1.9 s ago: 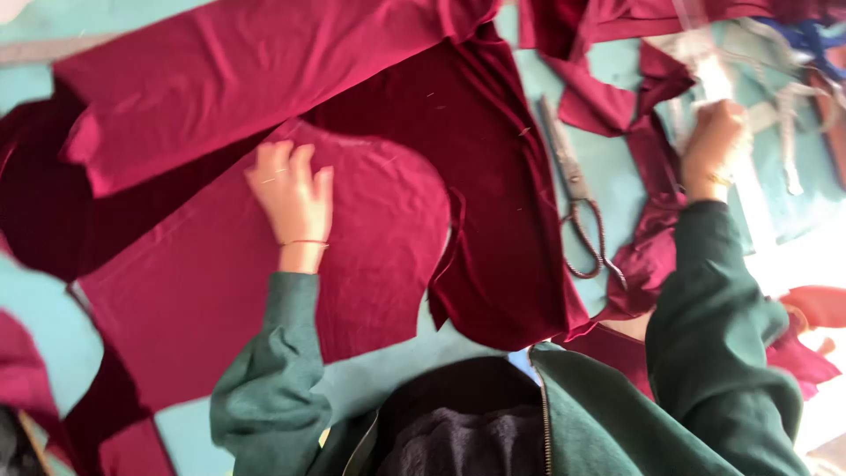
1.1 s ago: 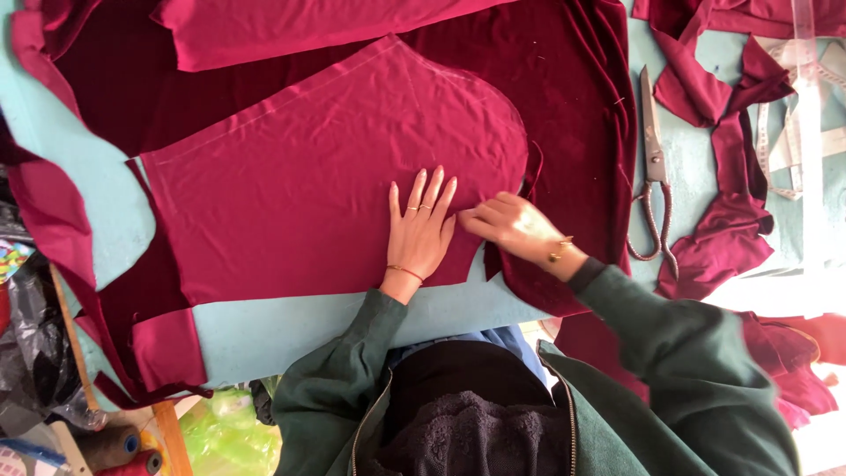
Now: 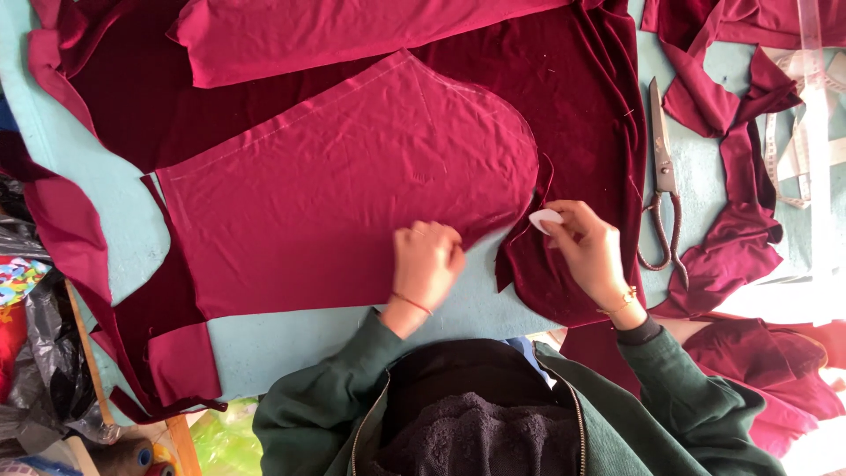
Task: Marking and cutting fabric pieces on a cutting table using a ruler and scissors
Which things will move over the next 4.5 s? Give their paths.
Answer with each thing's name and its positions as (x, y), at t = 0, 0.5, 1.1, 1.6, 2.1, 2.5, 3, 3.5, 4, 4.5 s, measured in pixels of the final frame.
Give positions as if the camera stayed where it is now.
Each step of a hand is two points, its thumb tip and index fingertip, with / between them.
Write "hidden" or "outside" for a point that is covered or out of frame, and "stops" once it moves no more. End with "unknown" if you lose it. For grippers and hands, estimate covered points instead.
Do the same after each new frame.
white tailor's chalk: (545, 219) hidden hidden (534, 233) (453, 213) (469, 225) (489, 240) (509, 254) (581, 219) (555, 149)
left hand: (457, 252)/(456, 246) (432, 217)/(415, 203) (431, 215)/(420, 205) (445, 228)/(424, 202) (467, 262)/(455, 224) (467, 260)/(454, 224) (470, 254)/(450, 214) (449, 224)/(438, 214) (516, 212)/(516, 188) (523, 188)/(525, 154)
right hand: (543, 226)/(547, 209) (453, 214)/(452, 221) (480, 218)/(477, 225) (534, 237)/(539, 217) (454, 216)/(456, 217) (472, 181)/(485, 187) (466, 211)/(469, 220) (507, 251)/(510, 252) (586, 215)/(587, 213) (554, 143)/(559, 144)

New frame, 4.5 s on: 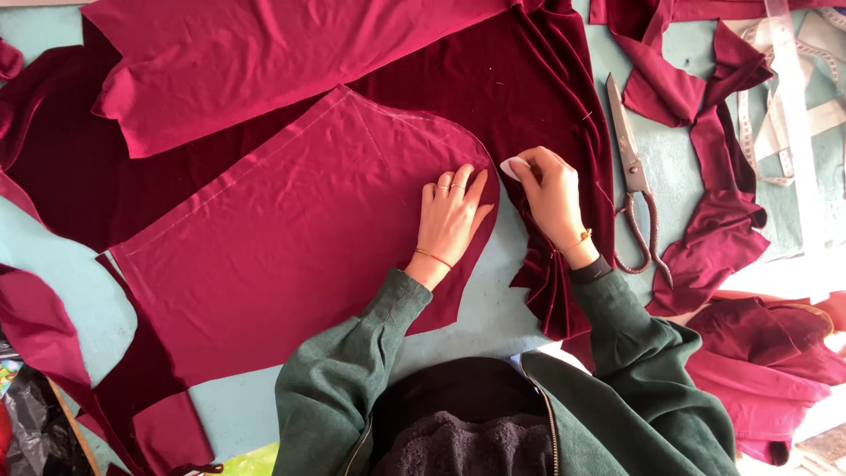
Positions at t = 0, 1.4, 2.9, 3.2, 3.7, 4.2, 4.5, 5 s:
burgundy sleeve piece: (307, 241) (307, 241) (312, 247) (301, 238) (279, 185) (284, 196) (337, 238) (544, 261)
white tailor's chalk: (512, 168) hidden (562, 167) stops
left hand: (489, 206)/(484, 173) (490, 204)/(485, 174) (219, 366)/(224, 348) (189, 335)/(190, 324) (147, 228)/(112, 225) (149, 242)/(134, 243) (340, 255)/(326, 248) (509, 347)/(512, 323)
right hand: (510, 162)/(516, 161) (497, 157)/(506, 163) (451, 310)/(428, 303) (449, 251)/(436, 247) (405, 116)/(413, 105) (414, 176)/(434, 162) (376, 237)/(376, 212) (567, 238)/(549, 246)

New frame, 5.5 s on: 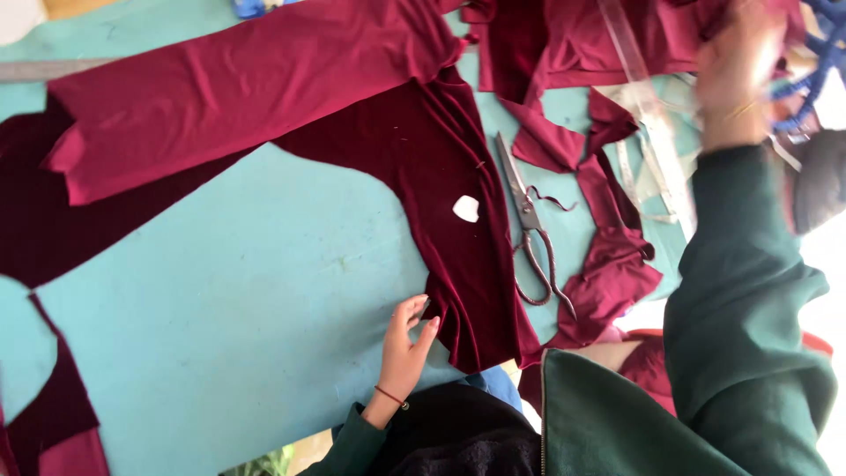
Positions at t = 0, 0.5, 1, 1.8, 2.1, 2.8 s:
burgundy sleeve piece: (773, 33) (724, 36) hidden hidden hidden hidden
white tailor's chalk: (465, 209) (464, 207) (511, 213) (587, 223) stops
large burgundy velvet fabric: (370, 126) (379, 130) (293, 191) (254, 214) (232, 245) (240, 236)
left hand: (435, 320)/(427, 299) (482, 320)/(474, 309) (156, 379)/(164, 361) (318, 299)/(296, 269) (272, 355)/(262, 348) (214, 344)/(178, 336)
right hand: (730, 20)/(735, 13) (456, 215)/(466, 198) (599, 199)/(614, 189) (450, 243)/(450, 212) (415, 309)/(415, 294) (290, 242)/(288, 240)

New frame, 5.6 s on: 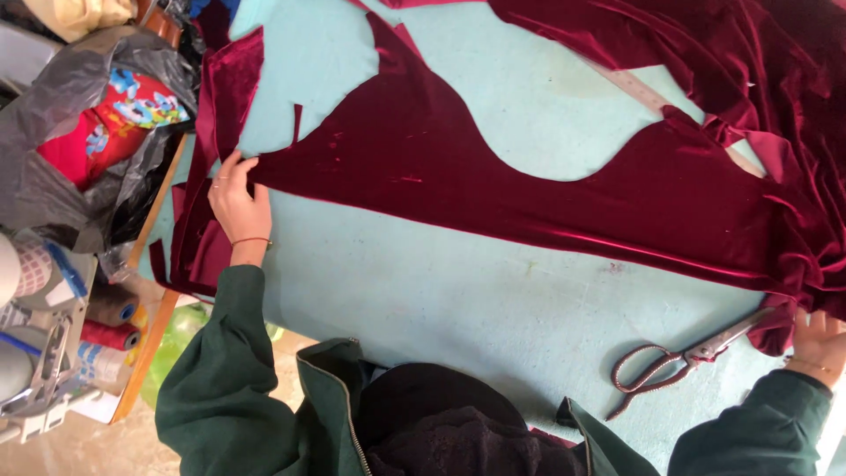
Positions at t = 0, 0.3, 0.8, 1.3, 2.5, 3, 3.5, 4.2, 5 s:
large burgundy velvet fabric: (529, 205) (513, 209) (512, 225) (522, 225) (521, 226) (545, 225) (539, 231) (532, 231) (530, 258)
large tailor's scissors: (694, 354) (694, 354) (694, 354) (694, 354) (694, 354) (694, 354) (743, 425) (752, 439) (752, 439)
left hand: (251, 180)/(256, 160) (217, 179)/(222, 175) (207, 214)/(198, 222) (242, 163)/(238, 191) (160, 168)/(129, 139) (263, 200)/(281, 191) (261, 199)/(264, 197) (212, 164)/(208, 190) (191, 219)/(186, 228)
right hand: outside/(843, 295) (804, 298)/(826, 296) (605, 267)/(597, 259) (608, 265)/(599, 256) (613, 269)/(613, 268) (681, 324)/(690, 308) (757, 409)/(769, 375) (771, 290)/(762, 317) (795, 340)/(809, 366)

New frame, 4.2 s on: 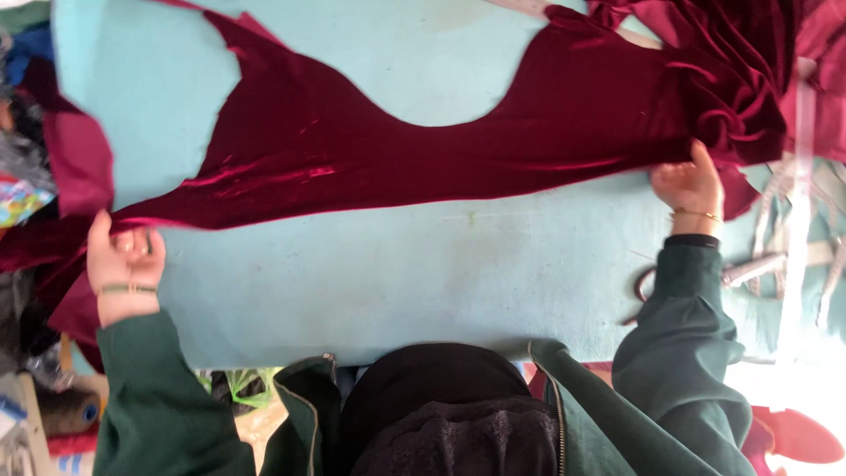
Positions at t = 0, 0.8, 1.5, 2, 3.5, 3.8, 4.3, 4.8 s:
large burgundy velvet fabric: (456, 161) (463, 189) (464, 188) (463, 186) (455, 179) (460, 184) (457, 174) (458, 175)
left hand: (104, 211)/(112, 239) (105, 274)/(104, 286) (288, 278)/(279, 258) (220, 258)/(219, 255) (354, 220)/(343, 201) (387, 212)/(383, 206) (379, 186)/(373, 192) (382, 187)/(377, 179)
right hand: (695, 137)/(695, 165) (730, 176)/(747, 195) (549, 222)/(559, 201) (487, 210)/(502, 211) (629, 218)/(641, 198) (672, 201)/(670, 191) (682, 158)/(679, 165) (668, 140)/(674, 142)

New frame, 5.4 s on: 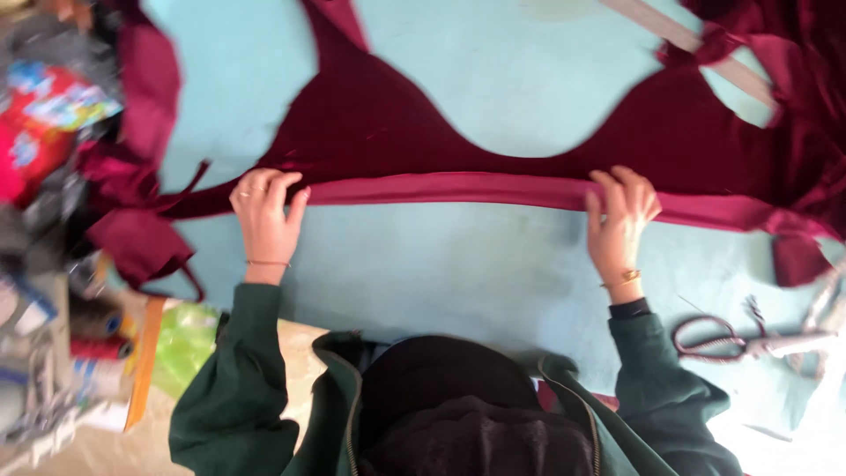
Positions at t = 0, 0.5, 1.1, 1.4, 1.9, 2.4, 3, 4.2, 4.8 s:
large burgundy velvet fabric: (516, 172) (508, 185) (504, 190) (505, 182) (506, 182) (507, 183) (516, 178) (504, 179) (502, 178)
left hand: (306, 190)/(297, 178) (230, 209)/(227, 199) (198, 211)/(196, 210) (190, 194)/(187, 202) (198, 172)/(189, 177) (212, 179)/(199, 173) (175, 173)/(162, 174) (389, 185)/(383, 184) (402, 186)/(400, 171)
right hand: (590, 192)/(596, 175) (406, 193)/(411, 186) (411, 222)/(414, 219) (412, 211)/(416, 212) (413, 176)/(412, 175) (416, 171)/(413, 162) (418, 172)/(420, 162) (565, 207)/(570, 209) (613, 208)/(622, 197)

